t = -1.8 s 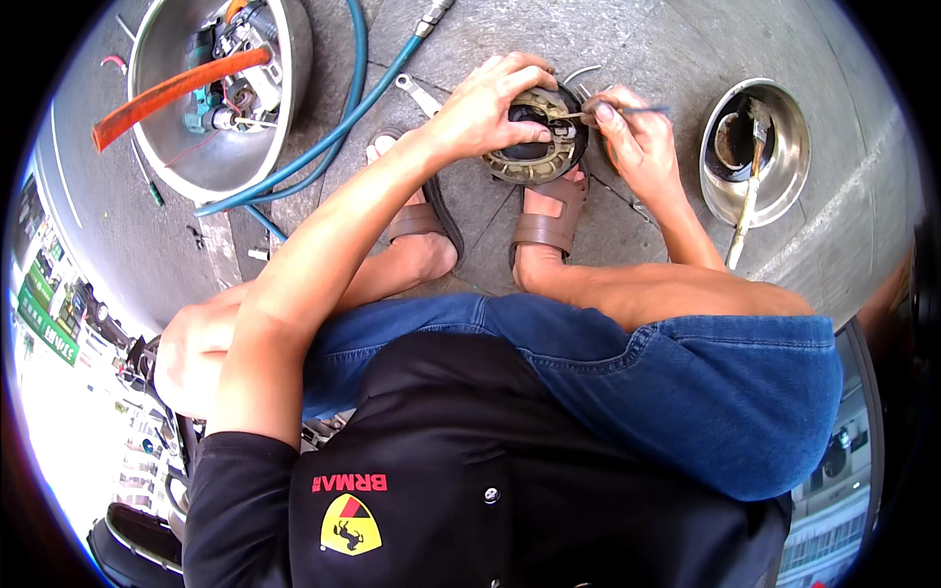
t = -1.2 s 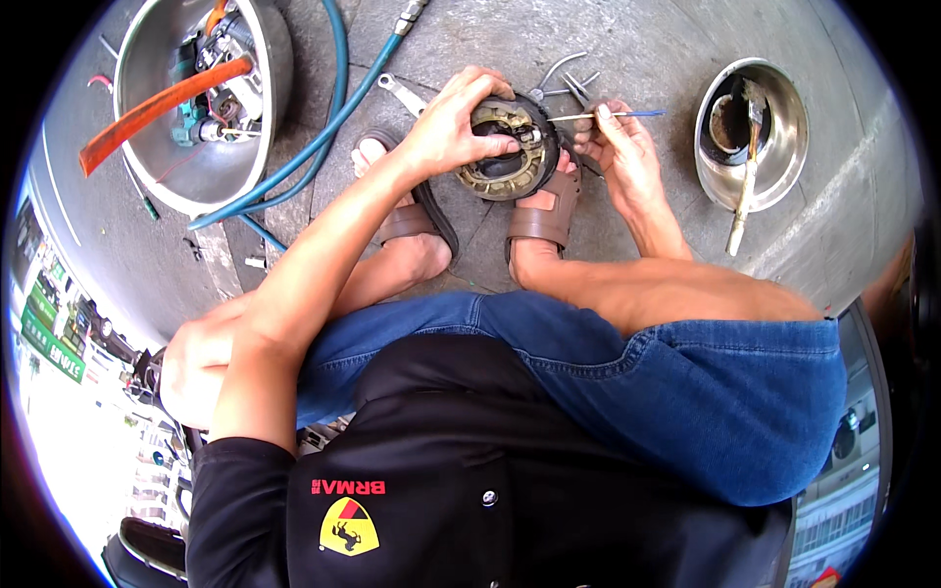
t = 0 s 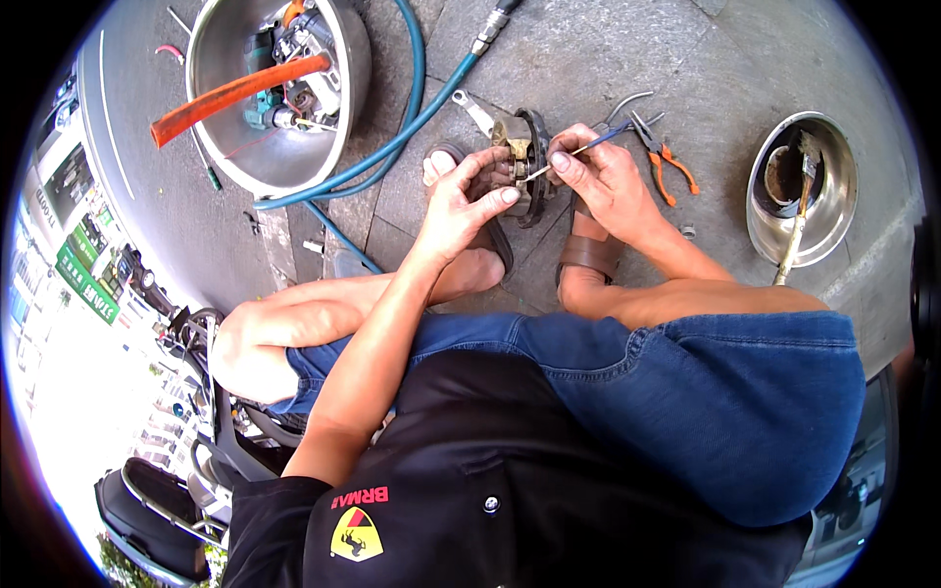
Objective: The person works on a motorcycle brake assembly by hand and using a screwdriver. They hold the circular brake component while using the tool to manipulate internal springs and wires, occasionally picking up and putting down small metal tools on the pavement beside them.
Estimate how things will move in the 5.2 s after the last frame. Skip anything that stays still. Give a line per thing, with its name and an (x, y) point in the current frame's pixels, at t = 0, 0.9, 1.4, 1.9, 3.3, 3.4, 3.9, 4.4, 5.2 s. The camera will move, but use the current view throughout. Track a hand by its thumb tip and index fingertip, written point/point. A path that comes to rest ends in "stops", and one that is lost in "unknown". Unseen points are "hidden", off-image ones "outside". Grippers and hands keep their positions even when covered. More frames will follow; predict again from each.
round drum brake assembly: (519, 165) (513, 157) (523, 162) (525, 165) (529, 145) (548, 139) (589, 46) outside (512, 21)
thin blue-handled screwdriver: (578, 150) (567, 137) (583, 178) (581, 193) (637, 93) stops
left hand: (516, 193)/(504, 149) (528, 187)/(501, 137) (541, 213)/(515, 154) (545, 215)/(517, 161) (547, 159)/(513, 123) (571, 165)/(539, 124) (370, 4)/outside outside outside
right hand: (555, 158)/(553, 156) (540, 142)/(544, 137) (556, 182)/(561, 174) (552, 196)/(557, 183) (606, 129)/(607, 123) (598, 131)/(580, 116) (710, 38)/(606, 6) unknown

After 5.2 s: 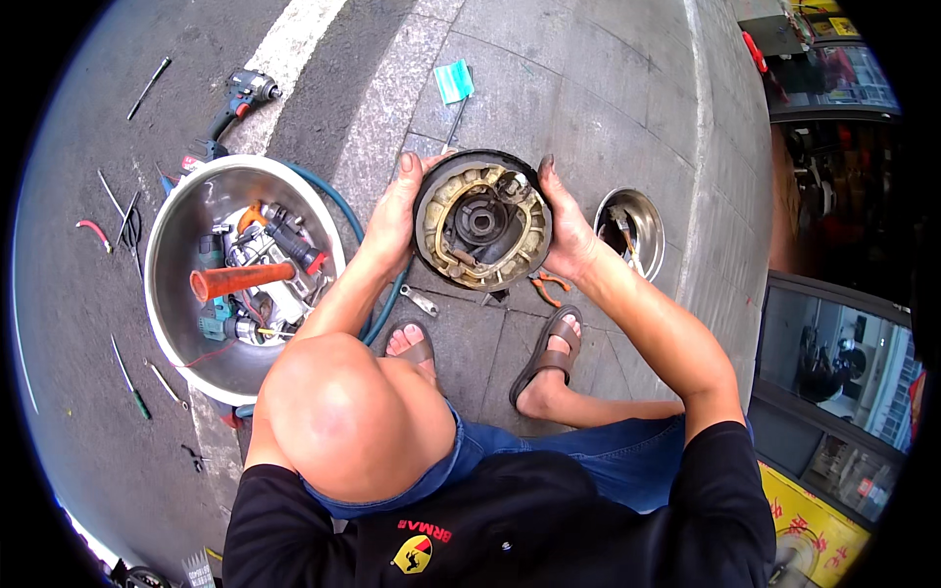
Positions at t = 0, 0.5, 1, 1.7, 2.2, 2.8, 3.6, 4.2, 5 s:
round drum brake assembly: (482, 220) (455, 267) (438, 283) (435, 289) (429, 281) stops
thin blue-handled screwdriver: (512, 246) (512, 246) (512, 246) (512, 246) (512, 246) (512, 246) (521, 252) (495, 280) (497, 277)
left hand: (406, 149)/(457, 161) (472, 287)/(435, 219) (458, 308)/(433, 294) (460, 321)/(432, 300) (457, 318)/(427, 288) (462, 320)/(435, 300) stops
right hand: (548, 154)/(482, 178) (497, 236)/(464, 241) (483, 276)/(456, 276) (466, 296)/(453, 294) (468, 281)/(447, 283) (486, 273)/(480, 289) (515, 248)/(517, 252) (478, 283)/(479, 276) (480, 282)/(479, 276)

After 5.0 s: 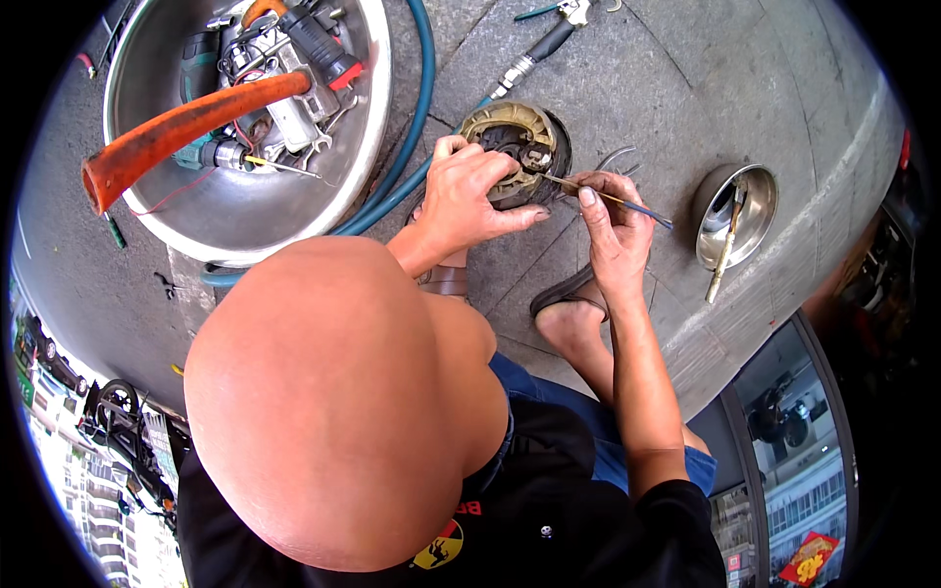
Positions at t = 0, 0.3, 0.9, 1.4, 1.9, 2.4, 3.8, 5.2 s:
thin blue-handled screwdriver: (607, 197) (603, 205) (583, 228) (596, 222) (597, 220) (601, 216) (591, 205) (594, 208)
left hand: (538, 219)/(511, 174) (534, 219)/(512, 165) (531, 214)/(514, 159) (533, 217)/(515, 160) (539, 219)/(518, 160) (540, 219)/(519, 160) (525, 205)/(506, 153) (535, 207)/(513, 155)
right hand: (582, 192)/(582, 179) (570, 198)/(574, 183) (559, 206)/(562, 193) (566, 204)/(569, 189) (565, 201)/(566, 189) (566, 200)/(568, 186) (559, 191)/(561, 178) (560, 188)/(564, 177)

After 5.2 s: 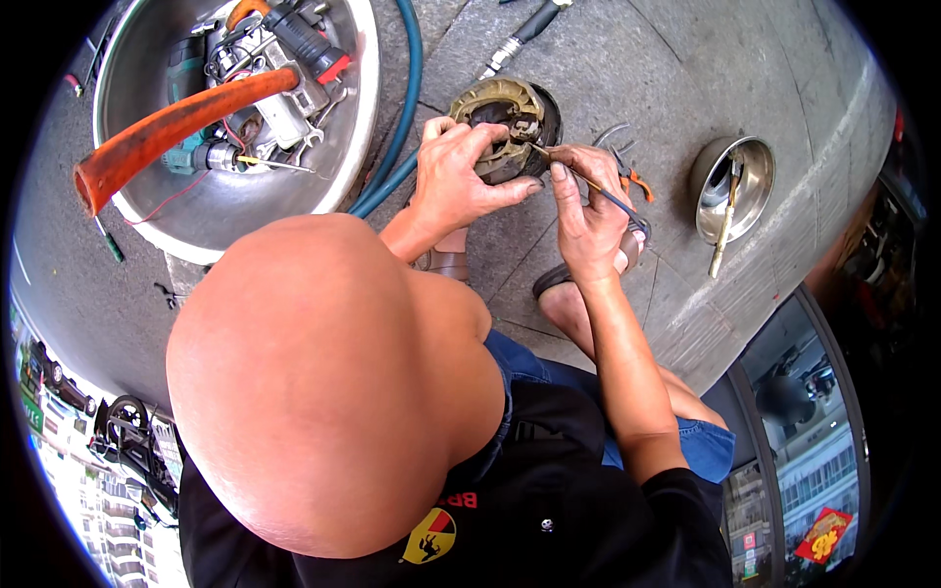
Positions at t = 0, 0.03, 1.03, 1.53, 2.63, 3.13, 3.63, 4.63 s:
round drum brake assembly: (504, 129) (505, 129) (503, 129) (505, 128) (493, 116) stops
thin blue-handled screwdriver: (590, 182) (589, 182) (606, 173) (607, 181) (547, 165) stops
orange-handled needle-nose pliers: hidden hidden hidden hidden (617, 187) (610, 161) (585, 157) (562, 145)
left hand: (531, 187)/(505, 136) (531, 187)/(506, 136) (530, 188)/(504, 135) (531, 191)/(503, 137) (505, 176)/(477, 123) (503, 175)/(469, 120) (509, 178)/(478, 122) (514, 179)/(482, 124)
right hand: (554, 165)/(557, 154) (553, 165)/(557, 153) (569, 162)/(569, 148) (573, 165)/(569, 156) (610, 194)/(628, 173) (617, 177)/(596, 147) (618, 206)/(619, 155) (639, 153)/(635, 141)

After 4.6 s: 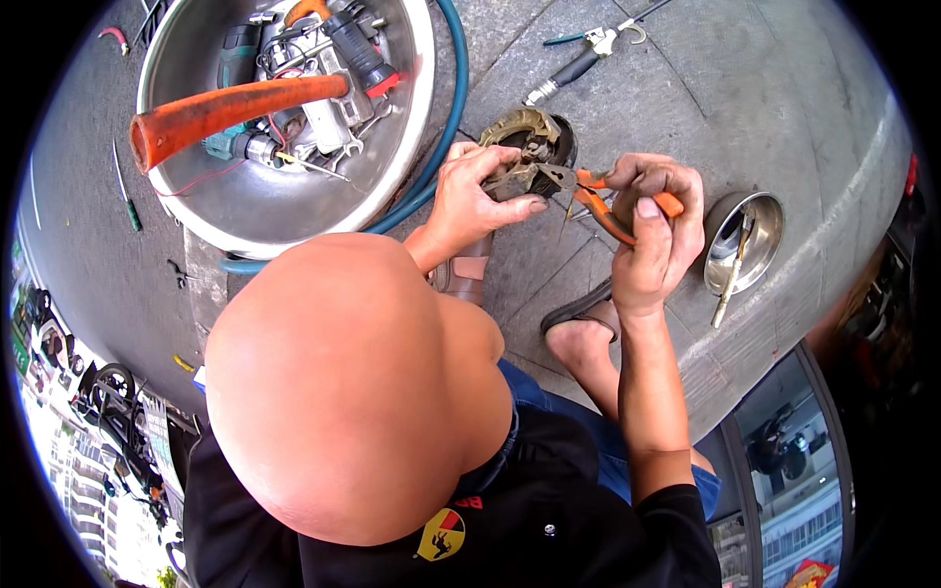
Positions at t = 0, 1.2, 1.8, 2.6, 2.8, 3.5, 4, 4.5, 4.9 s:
round drum brake assembly: (526, 153) (527, 157) (527, 159) (529, 193) (538, 199) (536, 200) (528, 196) (515, 137) (519, 126)
orange-handled needle-nose pliers: (591, 188) (602, 186) (615, 195) (590, 255) (591, 265) (573, 276) (578, 269) (588, 237) (572, 215)
left hand: (538, 214)/(514, 159) (541, 215)/(519, 156) (540, 222)/(519, 164) (528, 254)/(543, 214) (522, 258)/(546, 226) (515, 212)/(531, 156) (532, 176)/(526, 131) (504, 91)/(522, 80) (492, 83)/(506, 62)
right hand: (659, 202)/(656, 191) (652, 206)/(653, 195) (673, 226)/(677, 212) (644, 265)/(624, 251) (623, 265)/(608, 262) (563, 302)/(567, 294) (571, 288)/(575, 283) (582, 286)/(557, 255) (550, 261)/(542, 228)

